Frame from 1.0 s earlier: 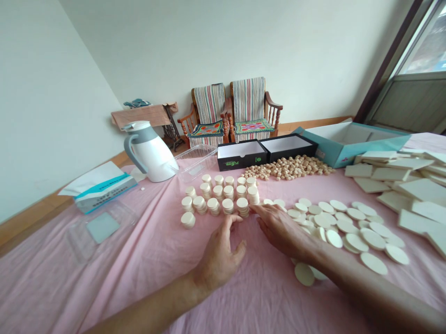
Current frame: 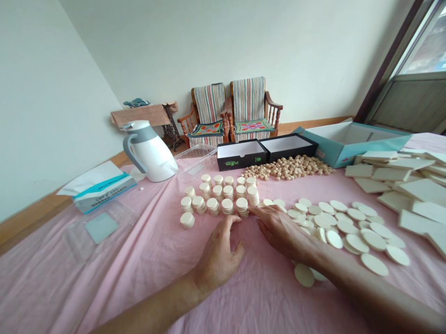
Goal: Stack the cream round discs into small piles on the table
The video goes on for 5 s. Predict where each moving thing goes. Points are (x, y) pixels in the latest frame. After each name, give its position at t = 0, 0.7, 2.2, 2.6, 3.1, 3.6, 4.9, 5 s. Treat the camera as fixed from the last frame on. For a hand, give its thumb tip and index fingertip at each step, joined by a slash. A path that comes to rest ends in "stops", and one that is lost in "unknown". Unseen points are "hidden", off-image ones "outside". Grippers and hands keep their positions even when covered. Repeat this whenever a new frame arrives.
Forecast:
cream round disc: (279, 202) (279, 202) (239, 241) (241, 241) (173, 216) (183, 218) hidden hidden
cream round disc: (268, 202) (268, 202) (268, 202) (268, 202) (268, 202) (268, 202) (180, 220) (179, 219)
left hand: (238, 244)/(243, 221) (232, 243)/(244, 244) (239, 248)/(248, 232) (242, 246)/(243, 231) (178, 221)/(175, 214) (186, 224)/(185, 214) (170, 218)/(174, 214) (170, 219)/(174, 214)

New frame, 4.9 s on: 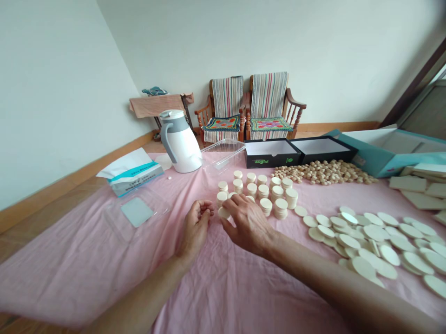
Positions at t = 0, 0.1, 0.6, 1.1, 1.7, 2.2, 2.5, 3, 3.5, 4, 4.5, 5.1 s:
cream round disc: (301, 211) (301, 211) (301, 211) (301, 211) (301, 211) (301, 211) (301, 210) (303, 209) (236, 221) stops
left hand: (210, 210)/(212, 206) (210, 210)/(212, 206) (210, 220)/(217, 202) (207, 223)/(214, 207) (215, 218)/(213, 211) (216, 212)/(209, 211) (217, 224)/(216, 231) (200, 206)/(204, 217) stops
right hand: (224, 216)/(226, 214) (221, 215)/(223, 212) (241, 233)/(229, 215) (241, 233)/(228, 220) (261, 231)/(252, 230) (270, 222)/(264, 225) (299, 208)/(302, 208) (304, 207)/(305, 206) (245, 227)/(235, 217) (285, 216)/(282, 218) (307, 221)/(308, 222) (321, 231)/(317, 232)

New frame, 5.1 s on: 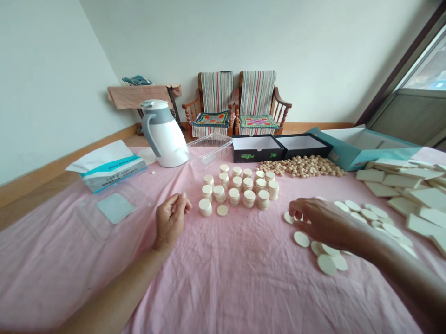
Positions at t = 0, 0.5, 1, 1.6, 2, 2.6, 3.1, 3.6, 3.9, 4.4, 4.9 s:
cream round disc: (289, 218) (285, 232) (221, 211) (218, 211) (218, 213) (221, 212) hidden hidden hidden hidden hidden
cream round disc: (300, 218) (300, 218) (300, 218) (300, 218) (300, 218) (298, 219) (220, 213) stops
cream round disc: (292, 220) (292, 220) (292, 220) (292, 220) (292, 220) (292, 220) (292, 220) (294, 219) (295, 218) (272, 225) (258, 220)
right hand: (298, 219)/(294, 220) (293, 238)/(284, 234) (224, 212)/(223, 211) (224, 213)/(218, 205) (226, 218)/(220, 203) (291, 218)/(292, 220) (229, 220)/(223, 209) (258, 207)/(255, 207) (301, 219)/(296, 219) (291, 223)/(278, 222) (262, 226)/(258, 222)

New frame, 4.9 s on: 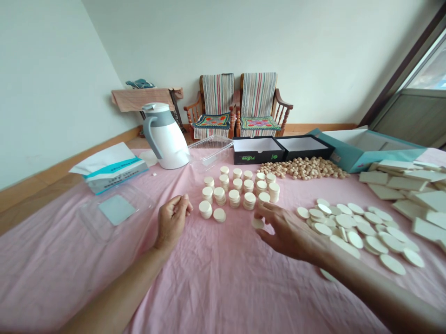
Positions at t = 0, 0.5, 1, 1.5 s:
cream round disc: (258, 223) (218, 213) stops
left hand: (188, 197)/(189, 211) (187, 198)/(189, 212) (188, 203)/(189, 213) (212, 236)/(213, 238)
right hand: (263, 228)/(258, 225) (215, 217)/(217, 204) (255, 204)/(257, 205) (284, 208)/(282, 210)

